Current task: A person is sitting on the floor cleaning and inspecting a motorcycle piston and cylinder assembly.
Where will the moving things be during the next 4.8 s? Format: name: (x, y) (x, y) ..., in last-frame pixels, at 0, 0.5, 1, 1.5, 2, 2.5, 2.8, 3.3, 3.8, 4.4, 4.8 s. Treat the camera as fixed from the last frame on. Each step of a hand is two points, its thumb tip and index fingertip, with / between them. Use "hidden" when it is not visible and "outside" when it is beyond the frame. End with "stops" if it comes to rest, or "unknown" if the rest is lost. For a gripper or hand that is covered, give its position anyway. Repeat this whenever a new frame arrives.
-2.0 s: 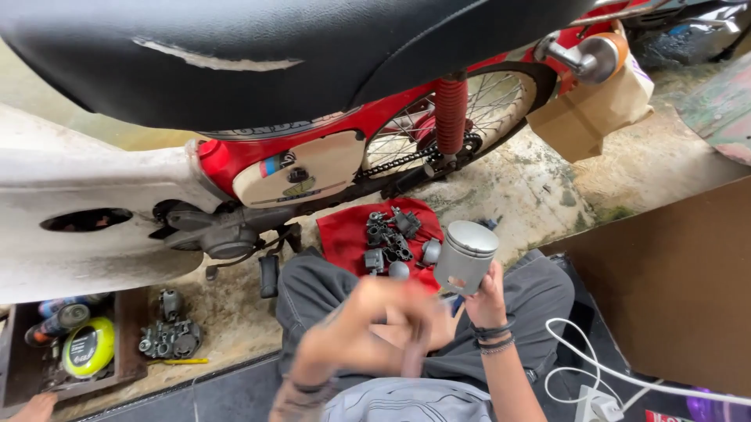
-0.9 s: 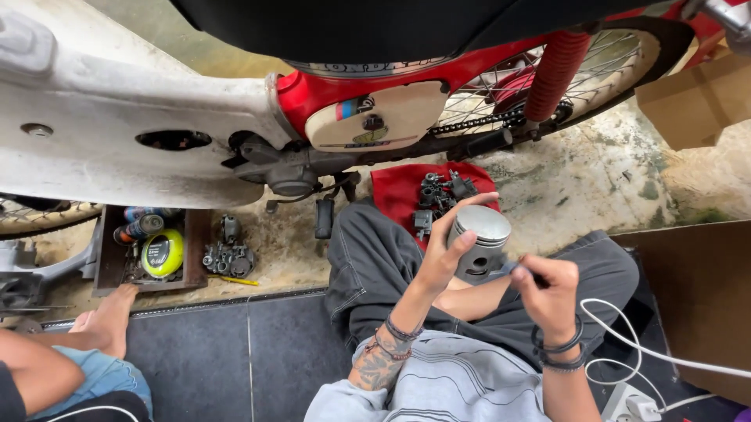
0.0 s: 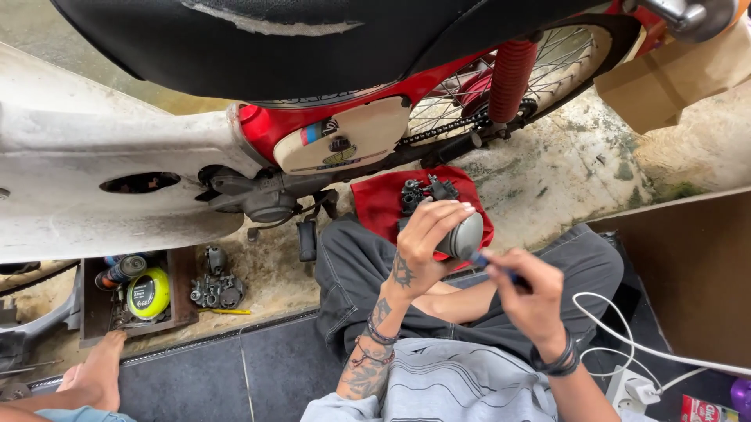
silver motorcycle piston: (458, 233) (462, 227) (473, 226) (479, 230) (478, 227) (471, 222) (472, 227) (470, 234) (486, 238) (478, 243) (474, 242)
blue toothbrush with dark bristles: (505, 271) (508, 246) (514, 254) (516, 256) (517, 240) (501, 262) (503, 264) (528, 243) (551, 250) (552, 251) (536, 259)
left hand: (468, 238)/(476, 211) (479, 231)/(480, 202) (483, 234)/(489, 201) (485, 238)/(493, 203) (483, 240)/(489, 200) (477, 236)/(485, 196) (477, 245)/(488, 204) (499, 265)/(479, 200) (459, 223)/(486, 199) (480, 261)/(476, 210) (477, 256)/(471, 208)
right hand: (488, 258)/(489, 256) (502, 242)/(502, 228) (512, 249)/(511, 235) (512, 252)/(511, 241) (513, 243)/(511, 230) (501, 257)/(500, 248) (504, 254)/(501, 246) (535, 243)/(536, 228) (528, 261)/(537, 244) (488, 281)/(521, 261) (470, 288)/(509, 269)

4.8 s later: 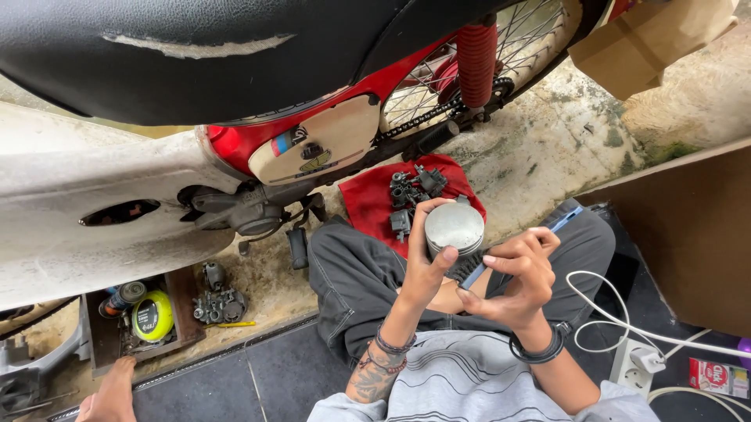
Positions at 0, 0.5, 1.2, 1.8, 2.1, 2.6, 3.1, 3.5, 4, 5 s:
silver motorcycle piston: (454, 237) (451, 235) (448, 230) (437, 228) (440, 231) (441, 230) (447, 233) (443, 232) (430, 230) (433, 232)
blue toothbrush with dark bristles: (520, 246) (523, 233) (515, 235) (478, 255) (477, 255) (477, 253) (489, 257) (484, 261) (474, 256) (495, 238)
left hand: (457, 252)/(450, 201) (457, 249)/(443, 200) (465, 252)/(433, 196) (461, 259)/(431, 193) (469, 263)/(436, 196) (474, 267)/(438, 198) (479, 272)/(440, 200) (472, 273)/(436, 199) (461, 269)/(423, 197) (425, 234)/(430, 201)
right hand: (456, 284)/(494, 259) (462, 268)/(495, 245) (468, 264)/(494, 241) (468, 258)/(476, 250) (477, 257)/(483, 248) (476, 257)/(483, 249) (479, 261)/(486, 252) (474, 267)/(487, 255) (460, 258)/(476, 250) (462, 260)/(478, 237)

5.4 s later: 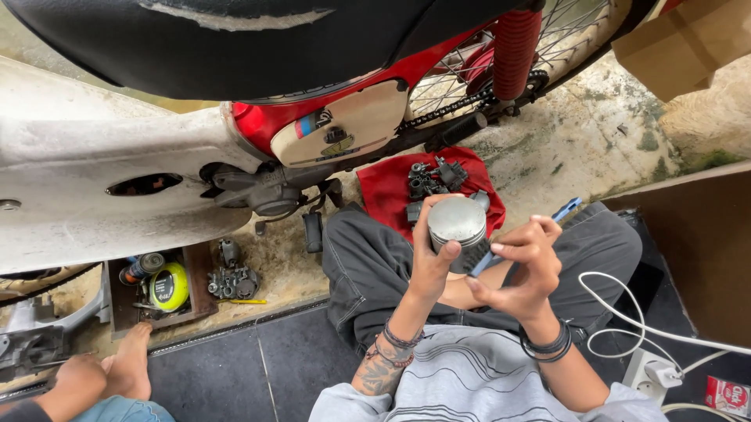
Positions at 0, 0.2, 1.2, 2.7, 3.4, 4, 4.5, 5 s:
silver motorcycle piston: (458, 232) (457, 230) (455, 236) (464, 236) (471, 240) (455, 232) (458, 238) (467, 235)
left hand: (460, 244)/(458, 196) (464, 248)/(456, 196) (443, 249)/(465, 201) (457, 246)/(478, 209) (458, 242)/(485, 209) (447, 238)/(467, 203) (452, 238)/(465, 201) (442, 236)/(461, 195)
right hand: (469, 268)/(499, 241) (466, 268)/(497, 245) (468, 274)/(497, 251) (482, 278)/(503, 255) (487, 273)/(507, 249) (477, 273)/(496, 253) (480, 265)/(499, 243) (489, 257)/(509, 234)

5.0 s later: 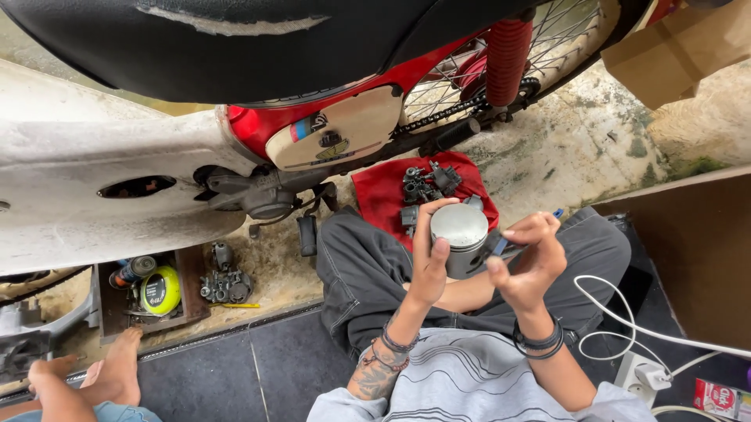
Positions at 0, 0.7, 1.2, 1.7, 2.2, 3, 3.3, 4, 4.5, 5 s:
silver motorcycle piston: (460, 239) (460, 238) (456, 241) (458, 243) (453, 242) (454, 238) (449, 238) (457, 246) (439, 230) (441, 240)
blue toothbrush with dark bristles: (520, 236) (526, 246) (519, 247) (533, 241) (514, 255) (513, 256) (501, 260) (510, 259) (508, 256) (512, 247)
left hand: (435, 239)/(454, 200) (461, 260)/(446, 208) (453, 260)/(442, 211) (465, 264)/(443, 214) (473, 271)/(460, 207) (471, 258)/(453, 207) (464, 254)/(445, 205) (464, 262)/(458, 211) (405, 206)/(441, 186) (419, 223)/(450, 194)
right hand: (482, 261)/(501, 238) (469, 277)/(499, 255) (463, 284)/(495, 258) (473, 274)/(506, 252) (460, 294)/(492, 267) (468, 288)/(494, 261) (481, 264)/(493, 252) (498, 267)/(504, 259) (496, 260)/(499, 251) (473, 269)/(484, 248)

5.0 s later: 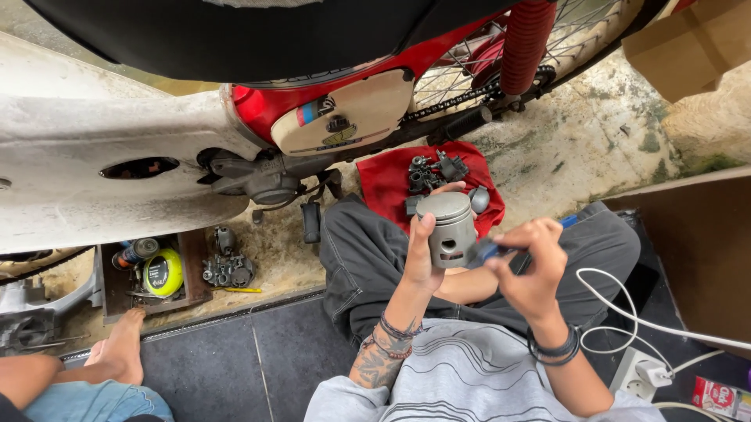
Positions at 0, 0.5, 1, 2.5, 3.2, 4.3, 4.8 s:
silver motorcycle piston: (448, 230) (454, 236) (462, 242) (470, 232) (458, 232) (469, 245) (475, 247)
blue toothbrush with dark bristles: (522, 239) (530, 237) (542, 234) (518, 235) (523, 247) (535, 234) (539, 237)
left hand: (426, 212)/(459, 183) (433, 226)/(470, 193) (492, 277)/(464, 206) (476, 232)/(483, 201) (481, 239)/(471, 201) (496, 257)/(481, 214) (501, 255)/(490, 212)
right hand: (480, 261)/(492, 240) (483, 266)/(501, 236) (511, 242)/(522, 227) (491, 236)/(508, 228) (484, 256)/(502, 247) (507, 240)/(526, 233) (506, 240)/(528, 233)

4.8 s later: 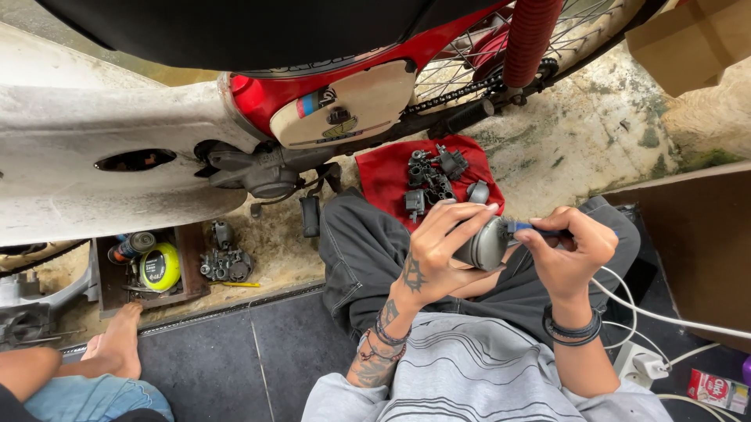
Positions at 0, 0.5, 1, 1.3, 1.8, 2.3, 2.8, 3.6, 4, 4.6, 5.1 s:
silver motorcycle piston: (480, 243) (484, 245) (485, 242) (475, 235) (477, 238) (482, 240) (482, 239) (470, 225) (463, 233) (465, 242) (503, 230)
blue toothbrush with dark bristles: (543, 232) (556, 235) (559, 232) (551, 253) (563, 243) (561, 238) (557, 234) (521, 233) (527, 233) (538, 229) (536, 261)
left hand: (505, 251)/(496, 207) (506, 253)/(495, 212) (511, 252)/(504, 211) (499, 241)/(489, 203) (501, 248)/(491, 203) (504, 248)/(490, 204) (506, 248)/(493, 205) (489, 229)/(481, 194) (492, 244)/(462, 189) (484, 261)/(471, 195) (493, 243)/(478, 191)
right hand: (511, 235)/(532, 228) (510, 241)/(538, 233) (512, 236)/(537, 230) (495, 256)/(519, 250) (507, 249)/(530, 241) (509, 246)/(531, 237) (508, 240)/(529, 229) (507, 224)/(514, 233) (509, 224)/(516, 232) (535, 227)/(530, 224) (500, 256)/(512, 213)

